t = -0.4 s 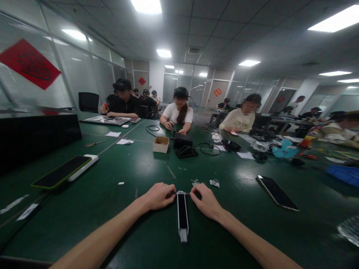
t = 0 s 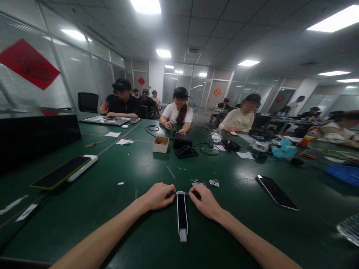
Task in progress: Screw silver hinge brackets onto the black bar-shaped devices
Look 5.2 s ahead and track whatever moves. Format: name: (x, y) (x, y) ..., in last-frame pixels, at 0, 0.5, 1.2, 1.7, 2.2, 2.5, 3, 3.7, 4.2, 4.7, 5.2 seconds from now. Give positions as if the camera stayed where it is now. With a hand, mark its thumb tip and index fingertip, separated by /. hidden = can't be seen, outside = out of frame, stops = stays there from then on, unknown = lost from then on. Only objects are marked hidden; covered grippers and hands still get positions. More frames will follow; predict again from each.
right hand: (190, 193)/(190, 196) (188, 195)/(188, 196) (188, 195)/(185, 194) (188, 195)/(186, 194) (205, 181)/(202, 180) (207, 184)/(204, 184) (208, 183)/(206, 184) (204, 182)/(202, 184) (192, 193)/(191, 195) (190, 195)/(187, 194) (187, 197)/(185, 193)

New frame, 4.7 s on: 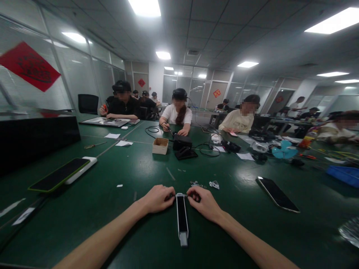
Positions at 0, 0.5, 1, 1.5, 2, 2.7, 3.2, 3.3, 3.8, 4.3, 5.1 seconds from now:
left hand: (174, 198)/(174, 198) (174, 199)/(174, 198) (174, 198)/(174, 199) (174, 199)/(174, 199) (173, 199)/(174, 198) (173, 199)/(174, 198) (174, 198)/(174, 197) (174, 198)/(174, 197) (175, 197)/(172, 198) (175, 195)/(173, 196) (175, 193)/(175, 189)
right hand: (189, 198)/(187, 196) (186, 200)/(184, 196) (187, 199)/(185, 196) (187, 200)/(184, 196) (187, 199)/(184, 197) (198, 188)/(195, 185) (207, 187)/(205, 188) (206, 187)/(205, 188) (206, 186)/(206, 189) (206, 187)/(206, 190) (197, 188)/(196, 190)

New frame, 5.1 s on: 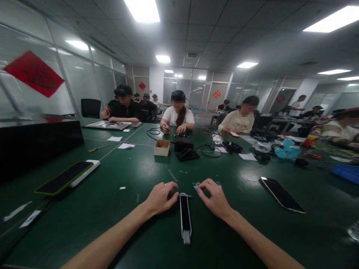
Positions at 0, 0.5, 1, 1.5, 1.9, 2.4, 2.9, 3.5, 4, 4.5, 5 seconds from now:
left hand: (178, 194)/(178, 190) (186, 202)/(187, 199) (186, 202)/(188, 199) (180, 199)/(182, 196) (172, 197)/(172, 194) (173, 198)/(174, 195) (175, 197)/(176, 194) (174, 197)/(176, 196) stops
right hand: (199, 188)/(198, 191) (189, 196)/(190, 202) (189, 198)/(188, 202) (190, 196)/(190, 200) (195, 193)/(194, 197) (192, 198)/(190, 198) stops

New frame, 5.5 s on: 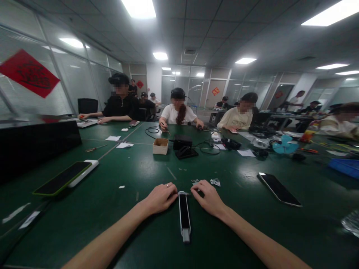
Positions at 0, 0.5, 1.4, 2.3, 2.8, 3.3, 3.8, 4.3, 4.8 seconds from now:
left hand: (177, 195)/(176, 195) (177, 195)/(175, 195) (177, 194)/(176, 194) (177, 193)/(176, 192) (182, 198)/(184, 194) (185, 200)/(187, 196) (171, 192)/(171, 190) (173, 194)/(174, 193) (173, 194)/(175, 192)
right hand: (193, 189)/(191, 191) (206, 184)/(202, 183) (203, 184)/(201, 185) (205, 179)/(202, 180) (191, 192)/(188, 192) (187, 198)/(186, 196) (194, 191)/(192, 191) (192, 194)/(190, 195) (192, 195)/(190, 196)

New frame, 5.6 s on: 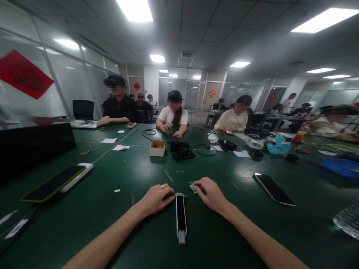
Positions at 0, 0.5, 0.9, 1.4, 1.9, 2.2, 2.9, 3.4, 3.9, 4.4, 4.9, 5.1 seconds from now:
silver hinge bracket: (193, 187) (193, 188) (196, 185) (215, 178) (213, 182) (211, 183) hidden hidden (212, 184) stops
left hand: (173, 198)/(174, 195) (171, 199)/(174, 195) (172, 199)/(174, 195) (171, 198)/(174, 195) (171, 198)/(174, 195) (171, 198)/(175, 195) (172, 199)/(174, 195) (173, 199)/(175, 195) (180, 203)/(179, 194) (184, 203)/(181, 199) (181, 200)/(182, 199) (181, 199)/(181, 199)
right hand: (197, 188)/(193, 187) (197, 188)/(194, 185) (200, 182)/(196, 182) (218, 175)/(215, 176) (214, 179)/(212, 181) (214, 180)/(212, 182) (206, 184)/(203, 184) (199, 187)/(198, 188) (189, 190)/(187, 194) (182, 199)/(181, 201) stops

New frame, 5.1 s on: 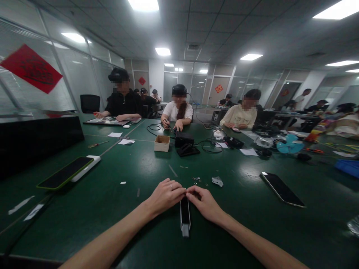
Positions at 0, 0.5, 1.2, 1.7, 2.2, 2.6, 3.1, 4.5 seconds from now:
left hand: (185, 193)/(185, 193) (186, 193)/(185, 192) (174, 193)/(176, 190) (176, 192)/(178, 191) (177, 191)/(178, 190) (179, 192)/(180, 191) stops
right hand: (186, 194)/(184, 196) (187, 194)/(185, 196) (193, 191)/(191, 191) (192, 191)/(190, 193) (192, 192)/(190, 193) (192, 192)/(190, 193) (200, 183)/(199, 183) (206, 183)/(207, 185)

